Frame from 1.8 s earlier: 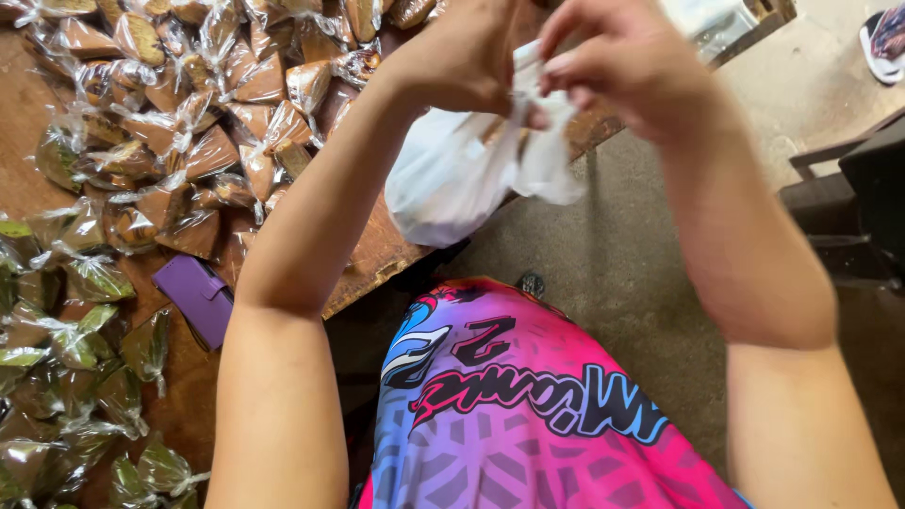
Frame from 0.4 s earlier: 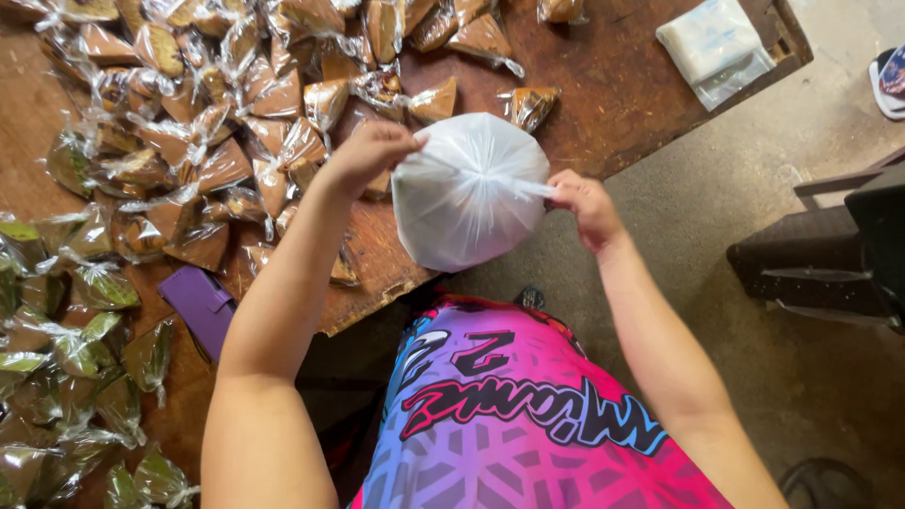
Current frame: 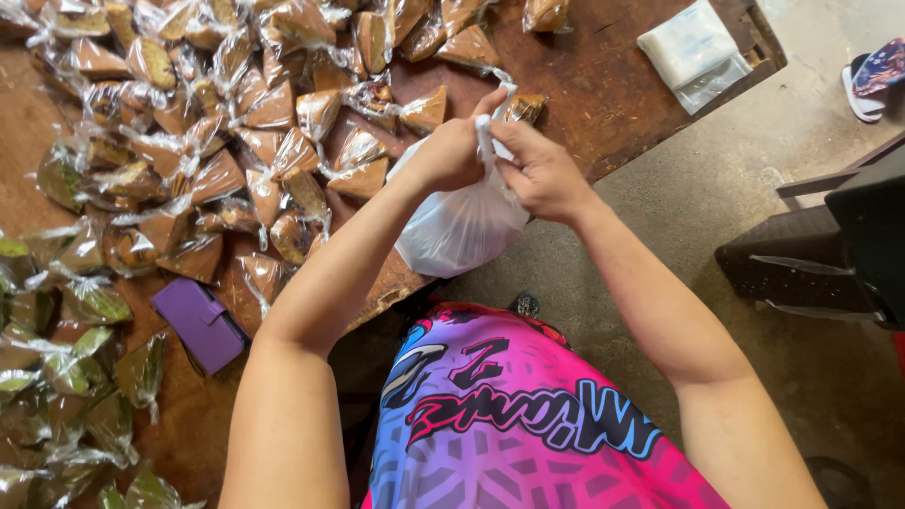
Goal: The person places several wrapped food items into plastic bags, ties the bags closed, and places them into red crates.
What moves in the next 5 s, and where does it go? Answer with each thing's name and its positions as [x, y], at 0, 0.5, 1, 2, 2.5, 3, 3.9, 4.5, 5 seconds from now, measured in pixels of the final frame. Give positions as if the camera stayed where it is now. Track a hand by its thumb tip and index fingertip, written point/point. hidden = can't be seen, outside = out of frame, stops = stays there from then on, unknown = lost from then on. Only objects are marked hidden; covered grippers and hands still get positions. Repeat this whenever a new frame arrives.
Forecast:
filled white plastic bag: [458, 215] [457, 226] [455, 205] [456, 201] [460, 200] [434, 351] outside outside outside
left hand: [484, 153]/[500, 84] [489, 177]/[495, 112] [477, 194]/[487, 181] [470, 215]/[467, 214] [467, 219]/[472, 199] [466, 384]/[452, 372] outside outside outside
right hand: [499, 170]/[480, 122] [489, 155]/[475, 108] [503, 187]/[478, 154] [483, 217]/[486, 206] [474, 236]/[480, 230] [474, 423]/[475, 411] outside outside outside

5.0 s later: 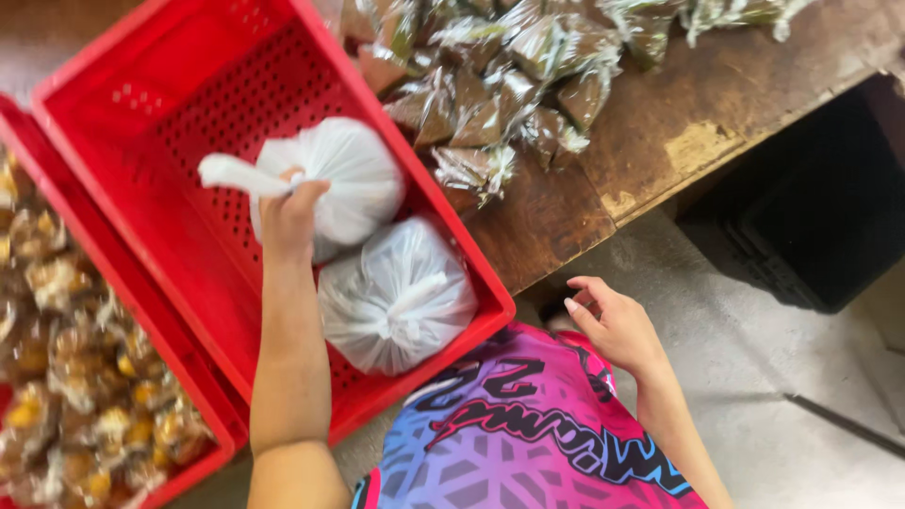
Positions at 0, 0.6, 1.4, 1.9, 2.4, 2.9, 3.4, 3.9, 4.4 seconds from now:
filled white plastic bag: [334, 184] [324, 208] [324, 208] [324, 208] hidden hidden hidden hidden hidden
left hand: [326, 185]/[315, 194] [465, 294]/[431, 239] outside outside outside outside outside outside outside
right hand: [570, 304]/[571, 282] [550, 381]/[555, 358] outside outside outside outside outside/[112, 501] outside outside

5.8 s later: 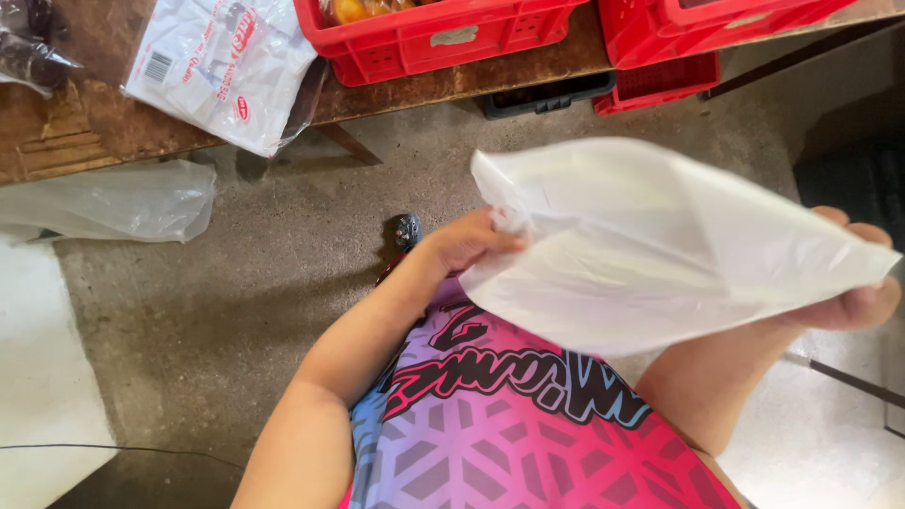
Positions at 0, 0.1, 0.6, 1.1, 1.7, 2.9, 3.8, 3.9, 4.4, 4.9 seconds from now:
thin white plastic carrier bag: [665, 247] [658, 211] [561, 193] [488, 145] [509, 172] [414, 174] [462, 205] [440, 207] [366, 291] [328, 235]
left hand: [521, 247]/[534, 227] [499, 215]/[507, 192] [489, 170]/[480, 174] [438, 138]/[452, 172] [483, 204]/[465, 207] [433, 198]/[395, 199] [355, 192]/[387, 183] [336, 196]/[357, 156] [289, 304]/[279, 294] [239, 185]/[242, 172]
right hand: [832, 207]/[822, 198] [814, 206]/[810, 205] [655, 189]/[666, 175] [509, 205]/[515, 196] [509, 231]/[520, 189] [490, 181]/[483, 184] [549, 221]/[561, 221] [537, 234]/[535, 234] [413, 281]/[402, 270] [416, 307]/[417, 314]

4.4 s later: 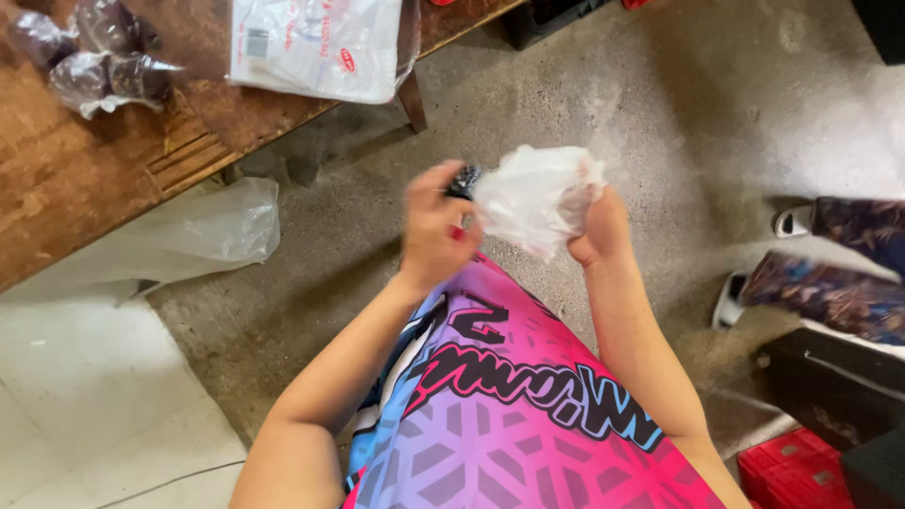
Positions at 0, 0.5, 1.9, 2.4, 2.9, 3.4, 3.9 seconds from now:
thin white plastic carrier bag: [534, 198] [473, 159] outside outside outside outside outside
wrapped dark purple cake: [107, 25] [107, 25] [135, 22] [159, 86] [106, 70] [91, 89] [67, 63]
wrapped dark purple cake: [139, 78] [139, 78] [139, 78] [139, 78] [139, 78] [140, 76] [114, 46]
left hand: [476, 223]/[471, 212] [383, 129]/[384, 113] [152, 42]/[118, 36] [194, 104]/[142, 97] [123, 63]/[114, 80] [100, 79]/[67, 109] [100, 57]/[38, 64]
right hand: [588, 166]/[568, 164] [575, 209]/[573, 220] outside outside outside outside outside

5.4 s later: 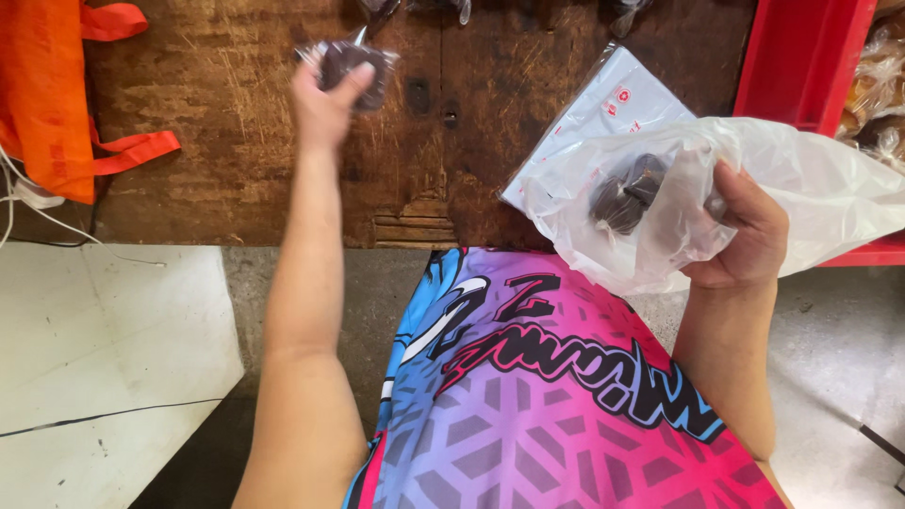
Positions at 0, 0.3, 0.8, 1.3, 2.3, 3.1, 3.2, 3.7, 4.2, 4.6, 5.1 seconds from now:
thin white plastic carrier bag: [693, 198] [694, 197] [711, 210] [698, 210] [686, 240] [719, 224] [725, 229] [726, 200] [723, 209] [711, 192] [708, 213]
wrapped dark purple cake: [353, 71] [367, 86] [563, 203] [618, 201] hidden hidden hidden hidden hidden hidden hidden
wrapped dark purple cake: [365, 88] [370, 89] [568, 204] hidden hidden hidden hidden hidden hidden hidden hidden
wrapped dark purple cakes: hidden hidden hidden outside [629, 210] hidden hidden hidden hidden hidden hidden
left hand: [371, 73]/[352, 66] [387, 114]/[334, 71] [556, 226]/[586, 155] outside [583, 168]/[570, 158] unknown
right hand: [735, 169]/[701, 159] [760, 179]/[725, 170] [794, 221]/[765, 187] [805, 229]/[773, 188] [840, 284]/[815, 253] [880, 320]/[865, 308] [886, 328]/[874, 316] [885, 289]/[872, 259] [888, 300]/[871, 271] [851, 272]/[838, 237] [871, 320]/[863, 288]

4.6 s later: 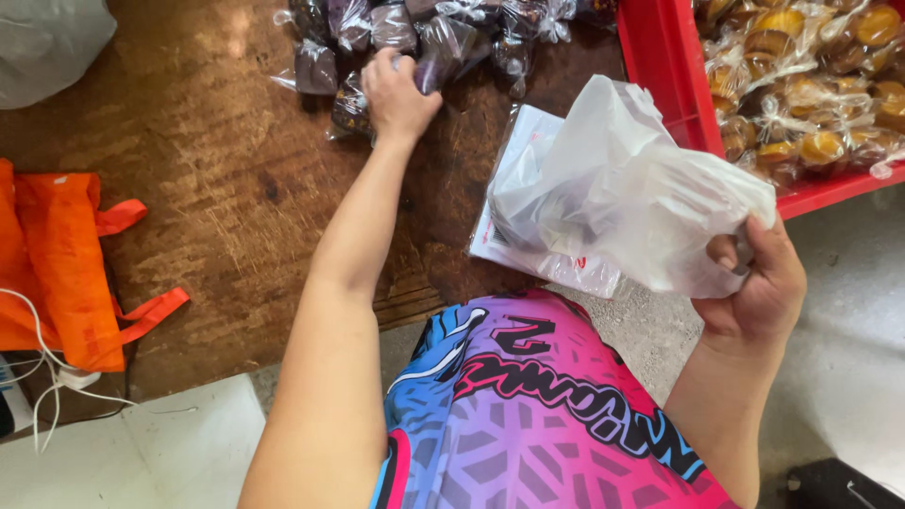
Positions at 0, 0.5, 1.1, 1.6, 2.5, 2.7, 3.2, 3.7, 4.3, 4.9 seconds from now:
thin white plastic carrier bag: [622, 191] [627, 209] [611, 208] [619, 225] [628, 205] [616, 201] [660, 213] [662, 199] [682, 224] [637, 222]
pair of wrapped dark purple cakes: [375, 88] [369, 75] [389, 103] [407, 115] [605, 256] hidden hidden hidden hidden hidden
pair of wrapped dark brown cakes: [513, 51] [513, 51] [513, 51] [513, 51] [513, 51] [513, 51] [513, 51] [519, 4] [557, 227] hidden
left hand: [426, 91]/[409, 76] [394, 75]/[366, 55] [409, 128]/[387, 107] [425, 141]/[409, 113] [612, 236]/[636, 253] [612, 208]/[618, 194] [524, 87]/[544, 70] [516, 51]/[537, 18] [534, 220]/[563, 185] [550, 221]/[536, 174]
right hand: [760, 220]/[739, 194] [795, 256]/[776, 230] [731, 277]/[719, 261] [779, 311]/[778, 287] [750, 280]/[722, 262] [694, 281]/[660, 260] [835, 246]/[811, 237] [814, 234]/[797, 212] [809, 256]/[785, 251] [795, 330]/[813, 263]

